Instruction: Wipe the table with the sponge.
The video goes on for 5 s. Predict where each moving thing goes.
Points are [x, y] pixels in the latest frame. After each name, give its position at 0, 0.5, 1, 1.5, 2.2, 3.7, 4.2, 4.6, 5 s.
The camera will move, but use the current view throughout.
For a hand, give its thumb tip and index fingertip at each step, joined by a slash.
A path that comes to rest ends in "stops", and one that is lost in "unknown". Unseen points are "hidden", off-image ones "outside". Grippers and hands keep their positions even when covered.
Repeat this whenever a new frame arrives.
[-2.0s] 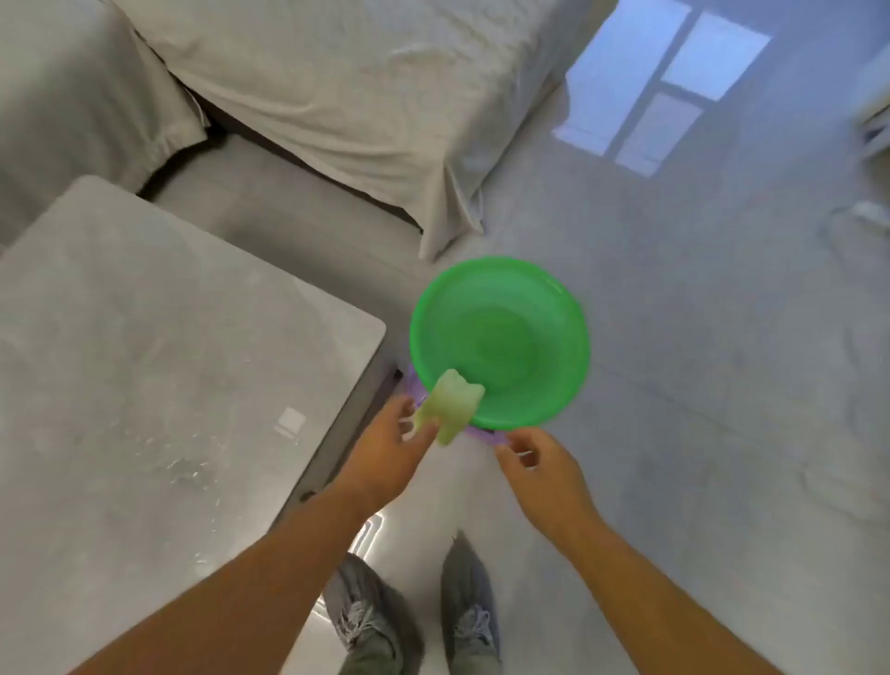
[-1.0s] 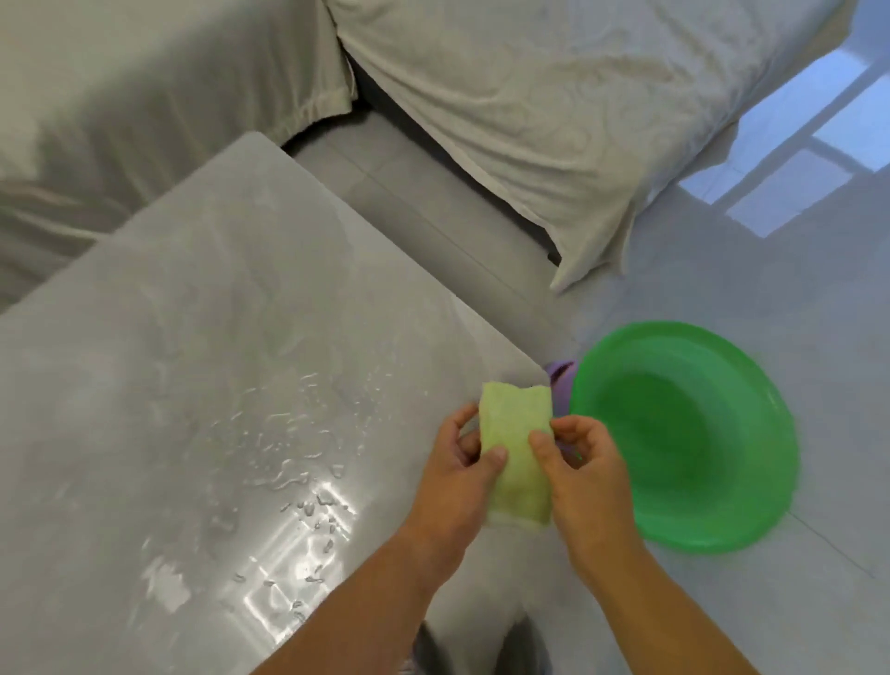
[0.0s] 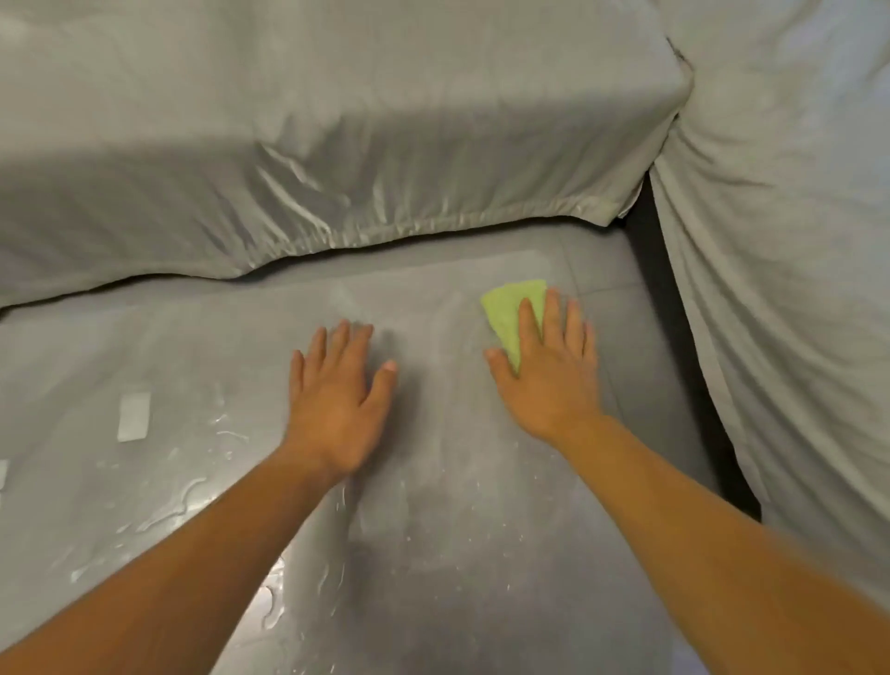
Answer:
light green sponge cloth: [519, 320] [465, 280] [412, 389] [388, 325] [455, 446] [395, 460] [353, 605] [383, 570] [500, 523]
left hand: [388, 362]/[369, 326] [360, 385]/[338, 333] [357, 382]/[337, 332] [338, 381]/[320, 333] [349, 389]/[323, 339] [306, 555]/[304, 481] [278, 640]/[288, 560] [284, 647]/[292, 569] [404, 668]/[397, 582]
right hand: [499, 345]/[530, 302] [451, 323]/[452, 279] [433, 436]/[404, 391] [408, 352]/[389, 310] [480, 489]/[452, 439] [400, 519]/[396, 456] [367, 673]/[349, 597] [392, 636]/[388, 561] [504, 588]/[501, 517]

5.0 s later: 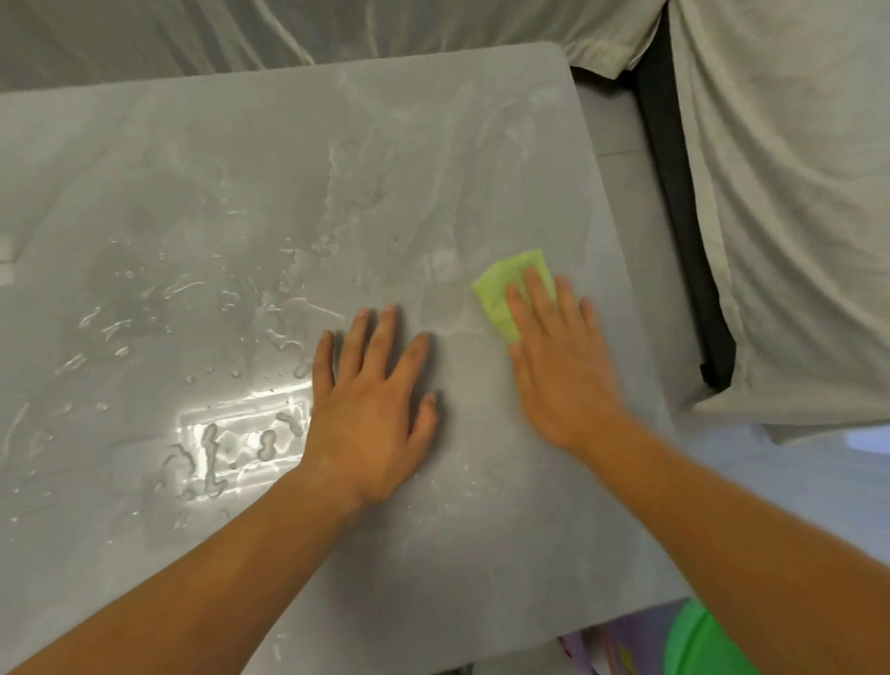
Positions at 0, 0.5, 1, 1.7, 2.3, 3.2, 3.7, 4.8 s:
light green sponge cloth: [516, 292] [556, 345] [472, 404] [498, 348] [430, 495] [635, 440] [550, 460] [298, 519]
left hand: [432, 393]/[420, 340] [449, 390]/[426, 348] [386, 402]/[356, 342] [383, 517]/[369, 439] [371, 558]/[364, 475] [468, 568]/[424, 487] [443, 543]/[424, 486] [206, 559]/[213, 488]
right hand: [519, 345]/[516, 292] [566, 394]/[557, 338] [489, 462]/[469, 402] [496, 401]/[498, 342] [456, 552]/[433, 489] [636, 497]/[633, 432] [539, 518]/[552, 452] [307, 584]/[302, 513]

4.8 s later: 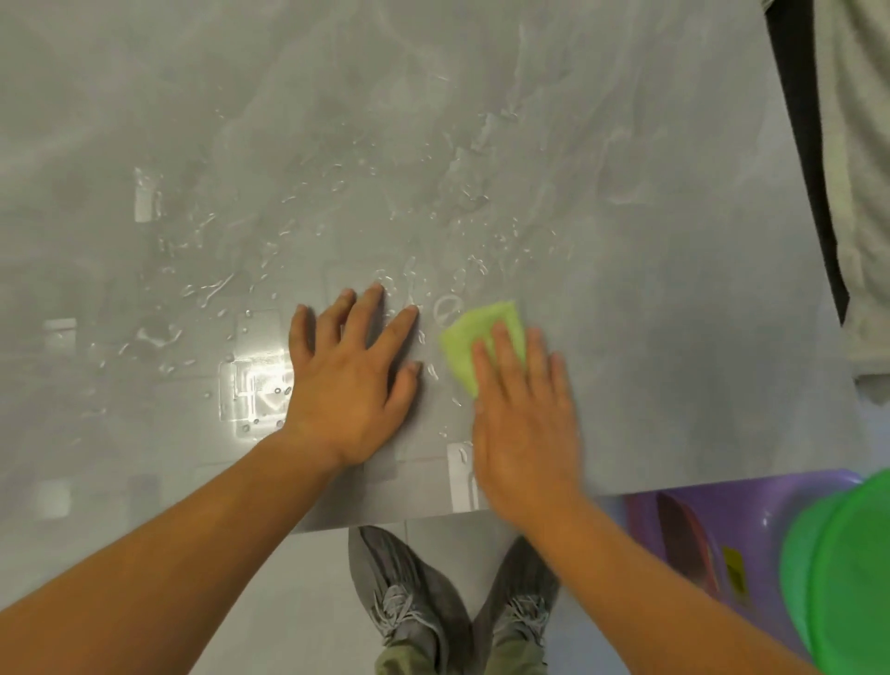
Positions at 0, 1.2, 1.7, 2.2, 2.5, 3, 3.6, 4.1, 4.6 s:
light green sponge cloth: [483, 345] [503, 201] [528, 117] [538, 57] [447, 94] [441, 60] outside outside [391, 78]
left hand: [412, 360]/[406, 313] [405, 259]/[376, 205] [405, 195]/[388, 180] [407, 85]/[388, 54] [402, 61]/[380, 40] [364, 61]/[341, 21] [352, 63]/[332, 24] [330, 89]/[305, 61] [335, 127]/[313, 92]
right hand: [485, 405]/[489, 338] [519, 244]/[503, 197] [539, 166]/[525, 119] [539, 98]/[537, 58] [464, 144]/[442, 92] [466, 98]/[441, 58] outside [403, 9]/outside [410, 119]/[394, 77]

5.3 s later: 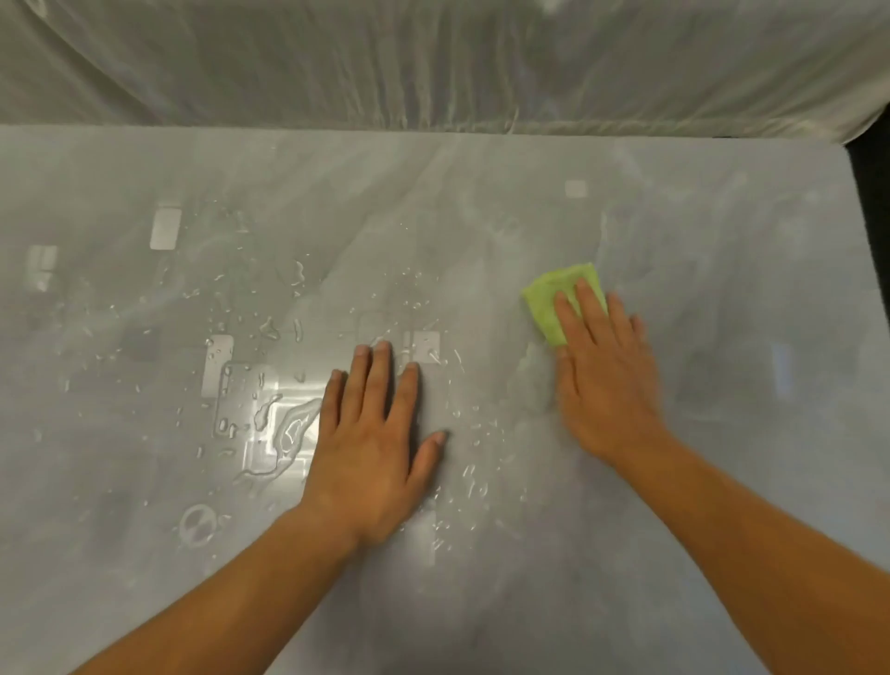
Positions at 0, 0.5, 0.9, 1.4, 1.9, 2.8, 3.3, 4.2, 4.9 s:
light green sponge cloth: [565, 302] [565, 360] [473, 414] [424, 324] [473, 330] [516, 446] [533, 554] [390, 480] [334, 462]
left hand: [440, 425]/[411, 360] [427, 496]/[395, 423] [379, 468]/[358, 402] [350, 461]/[344, 397] [348, 470]/[339, 398] [360, 565]/[346, 483] [371, 674]/[365, 584] [240, 596]/[251, 526] [240, 483]/[246, 421]
right hand: [565, 349]/[563, 301] [567, 410]/[569, 355] [492, 469]/[475, 408] [440, 371]/[427, 318] [480, 381]/[476, 327] [504, 500]/[520, 438] [521, 620]/[536, 547] [388, 536]/[396, 472] [349, 516]/[341, 455]

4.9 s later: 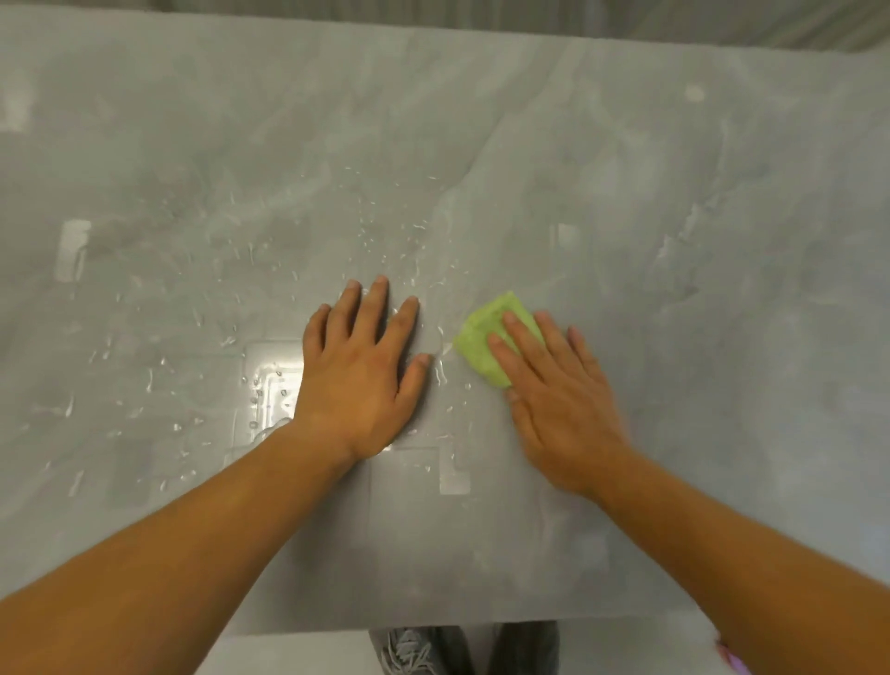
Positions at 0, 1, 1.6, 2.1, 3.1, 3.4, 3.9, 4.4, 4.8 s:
light green sponge cloth: [498, 338] [499, 135] [486, 90] [434, 111] [419, 91] [420, 60] [403, 29] [397, 120] [420, 165]
left hand: [422, 351]/[408, 301] [398, 240]/[381, 226] [371, 185]/[362, 165] [368, 130]/[358, 132] [367, 84]/[373, 48] [355, 101]/[332, 55] [324, 91]/[313, 56] [314, 178]/[313, 146] [311, 213]/[311, 173]
right hand: [519, 385]/[501, 333] [506, 181]/[498, 137] [494, 139]/[488, 95] [447, 150]/[432, 115] [432, 138]/[432, 112] [430, 88]/[422, 54] [404, 60]/[410, 23] [405, 151]/[399, 114] [422, 201]/[427, 157]

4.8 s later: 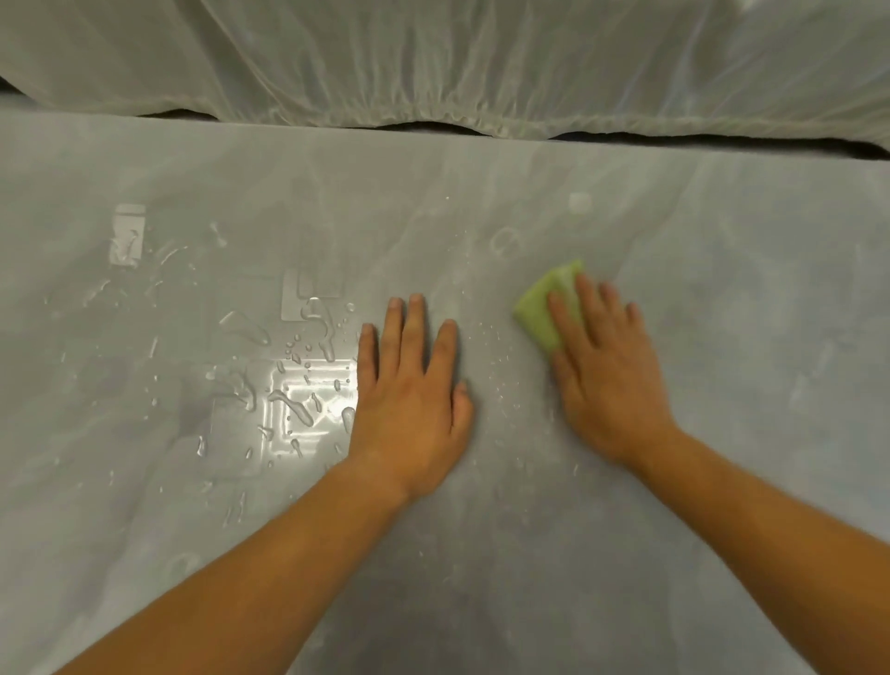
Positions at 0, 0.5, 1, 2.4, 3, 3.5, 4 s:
light green sponge cloth: [555, 306] [527, 386] [546, 462] [501, 506] [507, 360] [475, 312] [447, 296]
left hand: [459, 379]/[445, 320] [479, 487]/[462, 418] [493, 555]/[459, 476] [430, 618]/[422, 543] [422, 604]/[411, 542] [415, 524]/[384, 453] [417, 524]/[386, 453]
right hand: [559, 349]/[559, 295] [529, 433]/[526, 371] [561, 513]/[543, 453] [513, 552]/[505, 487] [504, 397]/[514, 342] [474, 351]/[477, 295] [457, 330]/[449, 275]

